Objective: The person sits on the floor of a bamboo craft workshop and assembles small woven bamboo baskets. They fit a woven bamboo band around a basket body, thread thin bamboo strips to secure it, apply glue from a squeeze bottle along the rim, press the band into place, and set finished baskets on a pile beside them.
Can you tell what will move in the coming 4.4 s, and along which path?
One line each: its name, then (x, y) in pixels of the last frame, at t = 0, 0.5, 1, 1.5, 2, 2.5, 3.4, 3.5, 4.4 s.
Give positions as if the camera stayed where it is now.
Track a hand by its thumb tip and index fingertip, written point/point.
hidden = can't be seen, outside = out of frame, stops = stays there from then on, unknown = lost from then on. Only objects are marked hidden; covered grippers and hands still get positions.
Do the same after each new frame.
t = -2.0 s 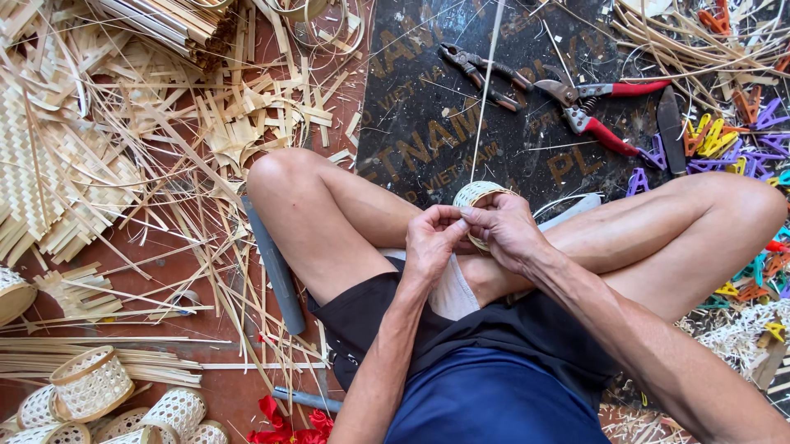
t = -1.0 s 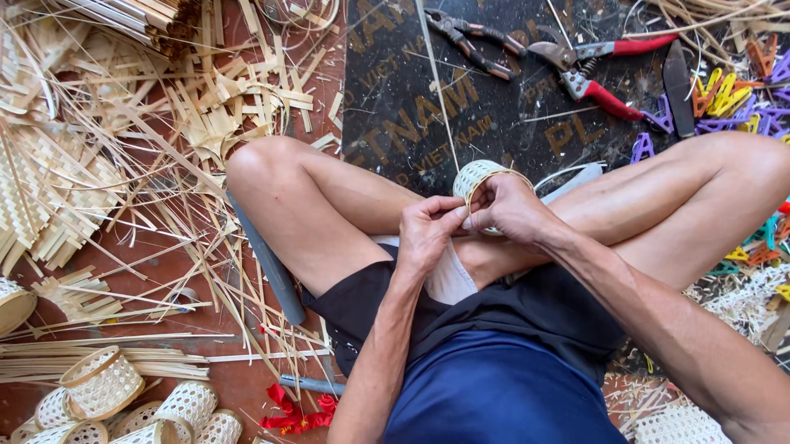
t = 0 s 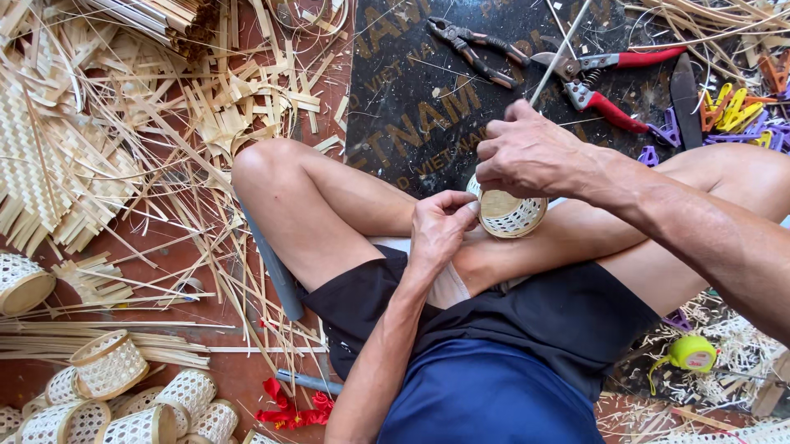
small woven bamboo basket: (507, 205) (508, 205) (507, 208) (493, 206) (488, 211) (492, 201) (497, 204) (499, 208) (488, 206)
long thin bamboo strip: (552, 67) (636, 138) (639, 171) (628, 155) (595, 117) (523, 83) (512, 77) (514, 80) (584, 120)
left hand: (476, 204)/(477, 202) (478, 202)/(477, 200) (484, 186)/(480, 189) (467, 197)/(465, 196) (464, 192)/(458, 194) (471, 206)/(471, 200) (472, 207)/(472, 199) (472, 208)/(471, 200) (466, 196)/(461, 192)
right hand: (494, 188)/(498, 185) (506, 179)/(506, 172) (494, 182)/(496, 175) (488, 180)/(482, 174) (476, 186)/(474, 169) (472, 197)/(474, 195) (490, 190)/(489, 183) (489, 189)/(486, 175) (478, 177)/(483, 169)

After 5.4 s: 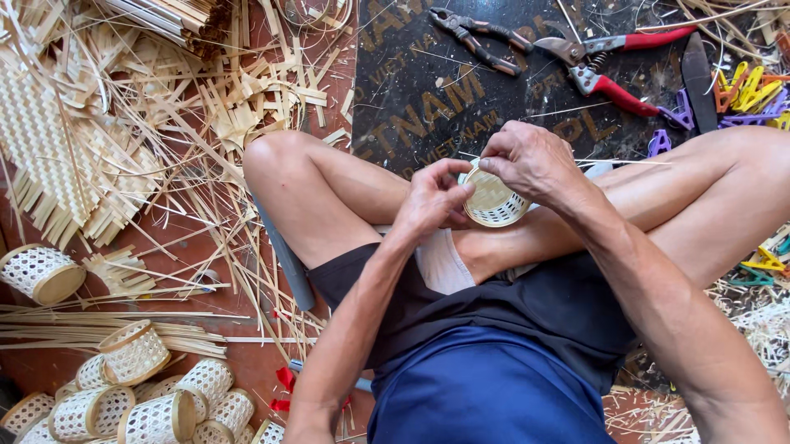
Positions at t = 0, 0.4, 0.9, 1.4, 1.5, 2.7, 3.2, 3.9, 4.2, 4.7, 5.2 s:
long thin bamboo strip: (586, 160) (564, 118) (559, 96) (557, 87) (560, 86) (506, 78) (602, 144) (589, 103) (590, 139) (584, 139) (572, 95)
left hand: (472, 184)/(472, 172) (468, 182)/(466, 179) (479, 198)/(476, 182) (484, 198)/(485, 184) (485, 198)/(486, 182) (474, 198)/(471, 183) (472, 200)/(470, 188) (467, 177)/(466, 176) (465, 178)/(465, 172) (476, 165)/(469, 167) (467, 166)/(463, 167)
right hand: (482, 164)/(488, 161) (470, 173)/(472, 164) (484, 190)/(484, 192) (482, 184)/(480, 179) (482, 184)/(480, 179) (505, 143)/(503, 135) (492, 169)/(503, 161) (500, 153)/(501, 145) (496, 156)/(499, 150) (495, 158)/(499, 154) (493, 150)/(495, 144)

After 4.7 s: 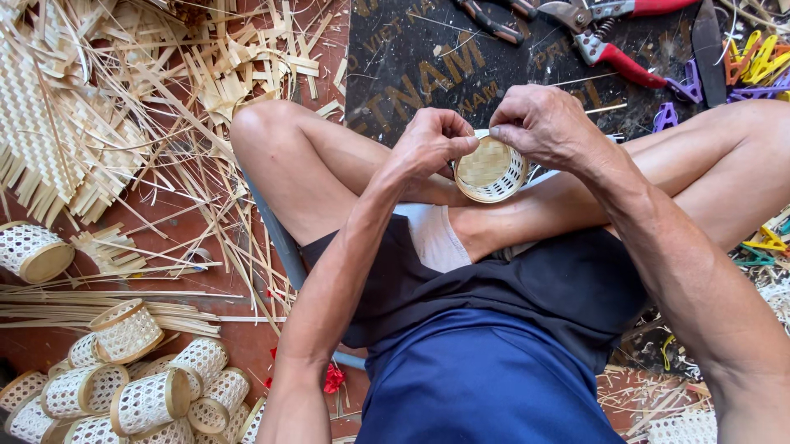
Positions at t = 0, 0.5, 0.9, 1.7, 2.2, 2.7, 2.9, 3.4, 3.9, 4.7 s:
small woven bamboo basket: (491, 168) (488, 165) (487, 165) (473, 146) (475, 144) (460, 202) (463, 205) (469, 187) (467, 186) (495, 158)
long thin bamboo strip: (589, 112) (579, 64) (568, 75) (536, 71) (528, 74) (552, 208) (561, 223) (572, 138) hidden hidden
red-handled pruning shears: (601, 30) (601, 30) (601, 30) (604, 24) (588, 102) (541, 174) (541, 179) (533, 155) (575, 40) (584, 49)
left hand: (475, 141)/(468, 144) (466, 141)/(462, 143) (468, 140)/(464, 141) (443, 137)/(443, 135) (448, 128)/(448, 127) (433, 179)/(439, 174) (448, 186)/(453, 179) (453, 157)/(459, 154) (437, 167)/(439, 163) (481, 130)/(476, 130)
right hand: (496, 133)/(499, 129) (494, 124)/(495, 118) (484, 128)/(492, 121) (593, 82)/outside (605, 120)/(599, 75) (563, 187)/(522, 134) (566, 199)/(517, 146) (530, 163)/(517, 136) (578, 73)/(590, 12) (489, 131)/(482, 113)

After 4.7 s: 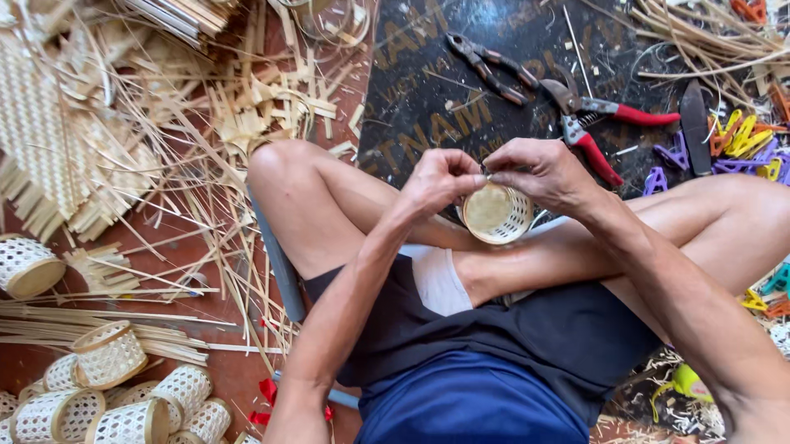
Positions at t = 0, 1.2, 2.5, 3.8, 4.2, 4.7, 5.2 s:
small woven bamboo basket: (496, 210) (492, 216) (487, 226) (508, 227) stops
left hand: (485, 181)/(479, 181) (474, 194)/(470, 189) (475, 221)/(472, 217) (491, 235)/(488, 233) (493, 243)/(488, 238) (495, 253)/(493, 245) (500, 253)/(494, 247)
right hand: (493, 185)/(487, 168) (528, 184)/(529, 167) (486, 218)/(493, 206) (502, 230)/(496, 233) (502, 236)/(498, 238) (517, 248)/(508, 245) (520, 244)/(516, 245)

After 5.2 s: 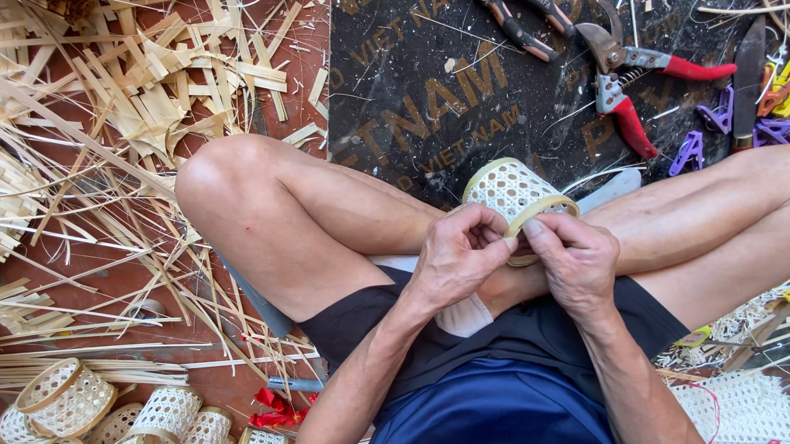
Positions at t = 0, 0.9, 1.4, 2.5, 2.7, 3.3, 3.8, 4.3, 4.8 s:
left hand: (513, 241)/(505, 233) (492, 233)/(486, 221) (486, 226)/(484, 213) (476, 213)/(476, 199) (480, 210)/(476, 199) (481, 212)/(481, 204) (485, 206)/(481, 197) (501, 212)/(498, 200) (517, 220)/(514, 210)
right hand: (532, 223)/(525, 222) (501, 227)/(499, 221) (501, 221)/(495, 217) (502, 235)/(494, 213) (487, 234)/(492, 217) (493, 224)/(489, 213) (493, 227)/(486, 213) (515, 201)/(510, 214) (534, 210)/(523, 221)

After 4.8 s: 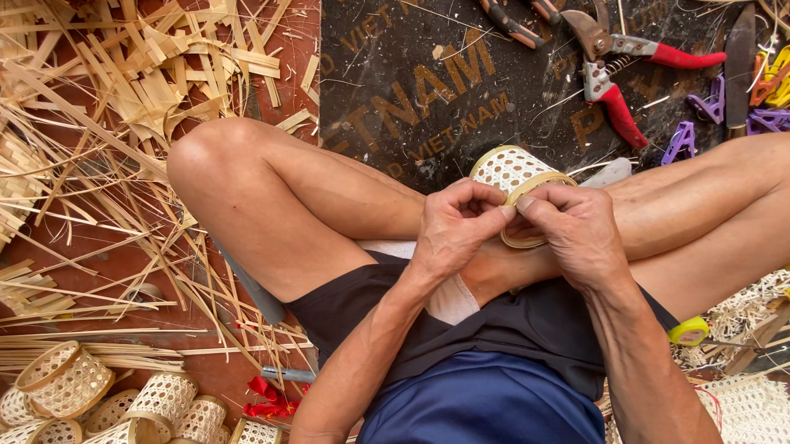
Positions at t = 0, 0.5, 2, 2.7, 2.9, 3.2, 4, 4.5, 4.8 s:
small woven bamboo basket: (521, 191) (517, 194) (511, 192) (490, 179) (490, 183) (489, 184) (488, 189) (478, 165) (486, 162)
left hand: (508, 210)/(505, 201) (502, 209)/(501, 200) (493, 199)/(499, 176) (476, 141)/(481, 131) (487, 153)/(483, 138) (491, 153)/(473, 154) (491, 164)/(474, 164) (441, 180)/(434, 151) (420, 186)/(420, 163)
right hand: (525, 201)/(514, 212) (519, 198)/(508, 205) (518, 181)/(504, 188) (510, 164)/(520, 144) (502, 148)/(507, 139) (500, 155)/(517, 160) (503, 169)/(513, 163) (515, 172)/(508, 152) (553, 145)/(552, 128)

